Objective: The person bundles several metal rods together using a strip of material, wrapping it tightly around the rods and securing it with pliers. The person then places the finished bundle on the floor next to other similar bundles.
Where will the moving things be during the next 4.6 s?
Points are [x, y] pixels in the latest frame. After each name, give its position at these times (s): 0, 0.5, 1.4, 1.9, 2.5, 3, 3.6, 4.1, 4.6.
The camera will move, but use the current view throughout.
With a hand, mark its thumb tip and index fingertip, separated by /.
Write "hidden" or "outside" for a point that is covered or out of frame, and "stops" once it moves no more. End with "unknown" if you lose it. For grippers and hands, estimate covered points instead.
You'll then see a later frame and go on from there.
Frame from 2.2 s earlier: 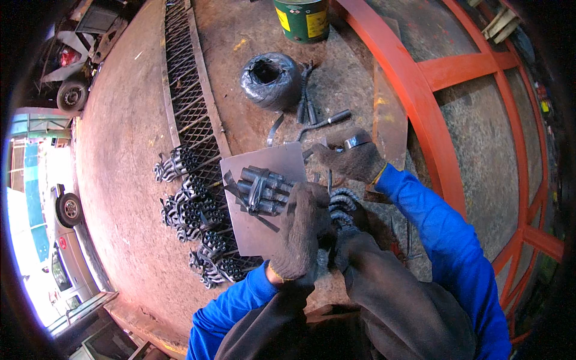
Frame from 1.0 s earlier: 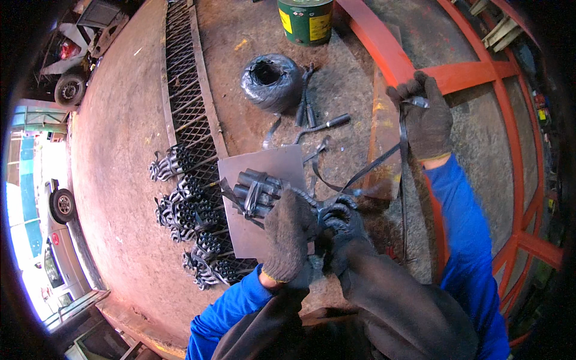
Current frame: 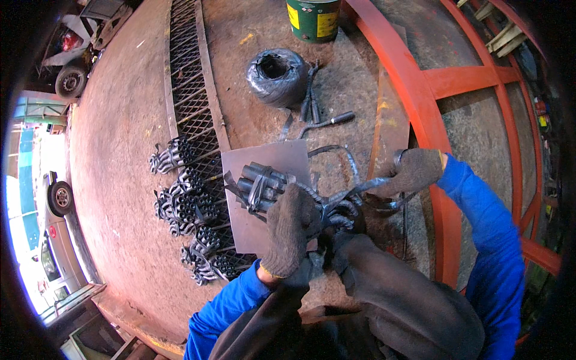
bundle of bent metal rods: [292, 197] [289, 196] [286, 199] [288, 194] [301, 197] [292, 197] [291, 176] [287, 172] [288, 170]
black plastic tying strip: [367, 185] [358, 192] [324, 211] [325, 200] [298, 245] [289, 247] [338, 206] [337, 194] [352, 217]
left hand: [307, 211]/[304, 188] [296, 193]/[310, 209] [308, 220]/[306, 200] [324, 239]/[320, 214] [286, 230]/[296, 216] [314, 222]/[333, 198] [316, 177]/[319, 162] [311, 167]/[308, 157] [308, 164]/[304, 149]
right hand: [383, 193]/[395, 190] [374, 205]/[368, 200] [327, 137]/[331, 154] [308, 160]/[310, 158] [295, 181]/[288, 165] [309, 215]/[301, 201] [352, 224]/[358, 219] [354, 235]/[357, 228] [365, 322]/[357, 324]

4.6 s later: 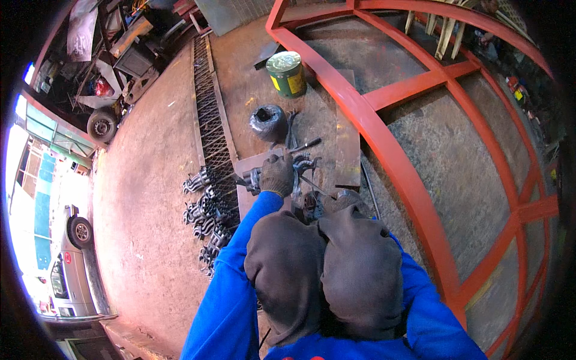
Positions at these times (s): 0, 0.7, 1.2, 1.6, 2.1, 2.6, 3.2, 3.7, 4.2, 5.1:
black plastic tying strip: [315, 186] [320, 183] [318, 168] [333, 169] [327, 172] [335, 161] [333, 161] [336, 164] [304, 202] [331, 182]
left hand: [289, 167]/[286, 159] [291, 182]/[290, 173] [304, 176]/[296, 169] [302, 174]/[300, 166] [309, 180]/[305, 170] [306, 177]/[300, 164] [311, 172]/[304, 163] [302, 189]/[304, 182] [300, 190]/[299, 172] [294, 186]/[292, 167]
right hand: [349, 280]/[345, 289] [335, 201]/[337, 196] [312, 184]/[314, 181] [301, 149]/[303, 144] [299, 153]/[301, 145] [302, 153]/[302, 142] [296, 154]/[293, 147] [296, 159]/[293, 149] [292, 173]/[292, 175] [355, 207]/[345, 197]

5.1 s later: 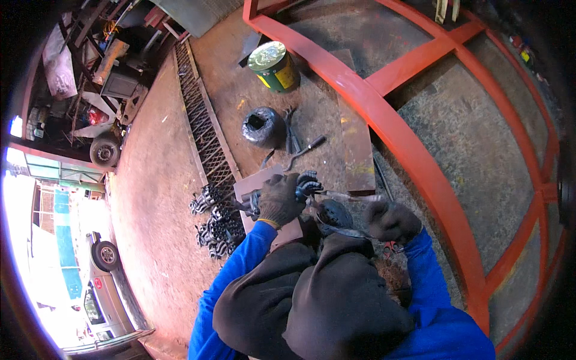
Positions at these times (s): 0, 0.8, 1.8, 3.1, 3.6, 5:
black plastic tying strip: [342, 197] [348, 193] [343, 173] [316, 208] [321, 199] [320, 207]
left hand: [302, 201]/[297, 179] [299, 200]/[296, 177] [301, 186]/[290, 169] [300, 190]/[292, 169] [305, 183]/[293, 166] [301, 181]/[288, 164]
right hand: [370, 225]/[360, 212] [314, 203]/[308, 194] [437, 133]/[421, 103] [330, 237]/[324, 228] [329, 226]/[328, 219] [316, 230]/[325, 221]

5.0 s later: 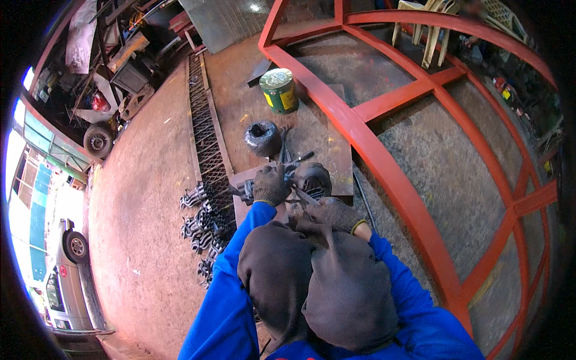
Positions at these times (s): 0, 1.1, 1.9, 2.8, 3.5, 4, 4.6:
black plastic tying strip: [306, 197] [313, 184] [318, 177] [307, 171] [306, 167] [305, 160] [302, 160]
red-handled scissors: [365, 233] [365, 233] [365, 233] [363, 249] [356, 253] [323, 209] [313, 195]
left hand: [289, 184]/[280, 168] [293, 179]/[292, 161] [306, 189]/[307, 185] [302, 176]/[301, 173] [303, 176]/[299, 176] [303, 172]/[302, 172] [299, 173]/[298, 178]
right hand: [302, 214]/[309, 212] [337, 194]/[338, 192] [335, 173]/[336, 173] [362, 250]/[364, 247] [357, 259]/[360, 250] [321, 221]/[319, 207] [313, 197]/[304, 193]

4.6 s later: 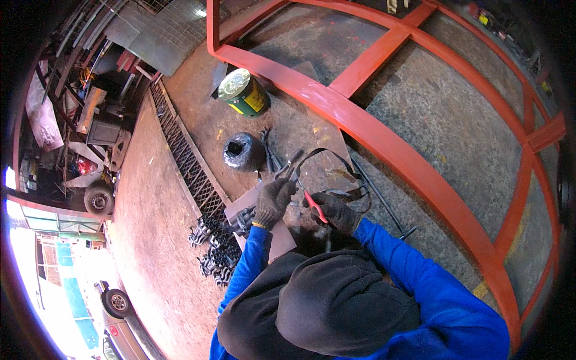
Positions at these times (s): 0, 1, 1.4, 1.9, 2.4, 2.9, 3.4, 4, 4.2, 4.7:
bundle of bent metal rods: [259, 212] [260, 212] [260, 213] [246, 204] [227, 207] [262, 229] [261, 235] [266, 226] [266, 228] [259, 230]
black plastic tying strip: [290, 168] [284, 170] [279, 169] [217, 183] [221, 185] [225, 186] [227, 196] [235, 196] [237, 189] [235, 205]
red-handled scissors: [313, 203] [338, 211] hidden hidden hidden hidden hidden hidden hidden hidden
left hand: [291, 184]/[292, 188] [289, 182]/[291, 176] [283, 179]/[285, 177] [229, 185]/[237, 186] [200, 189]/[202, 190] [227, 191]/[229, 190] [232, 202]/[232, 199] [227, 203]/[232, 198] [231, 203]/[232, 195] [237, 209]/[242, 202]
right hand: [313, 208]/[304, 202] [341, 216]/[342, 201] [389, 242]/[393, 237] [275, 222]/[272, 195] [230, 229]/[232, 216] [261, 234]/[259, 228] [259, 218]/[257, 200] [262, 200]/[259, 197] [257, 201]/[253, 200] [243, 205]/[241, 193]

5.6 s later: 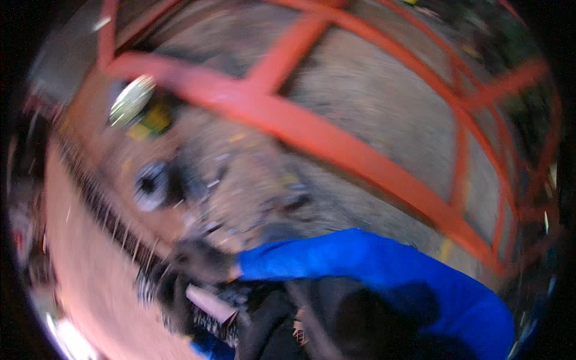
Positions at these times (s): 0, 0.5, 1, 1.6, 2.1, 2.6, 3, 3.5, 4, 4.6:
bundle of bent metal rods: [216, 301] hidden hidden [208, 277] [208, 286] [199, 288] [192, 288] [191, 288] [191, 278] [189, 290]
black plastic tying strip: hidden hidden hidden hidden [185, 272] [182, 275] [183, 279] hidden hidden [192, 290]
left hand: [177, 266]/[175, 261] [270, 207]/[267, 205] [255, 198]/[253, 199] [177, 254]/[186, 251] [162, 283]/[181, 279] [166, 292]/[179, 280] [167, 278]/[181, 285] [194, 295]/[195, 277] [184, 297]/[189, 284] [179, 300]/[196, 306]
right hand: [176, 265]/[174, 262] [197, 236]/[196, 232] [205, 229]/[202, 228] [183, 230]/[181, 237] [177, 249]/[175, 258] [172, 238]/[175, 254] [168, 253]/[185, 260] [186, 282]/[202, 278] [199, 276]/[202, 278] [201, 278]/[188, 274]

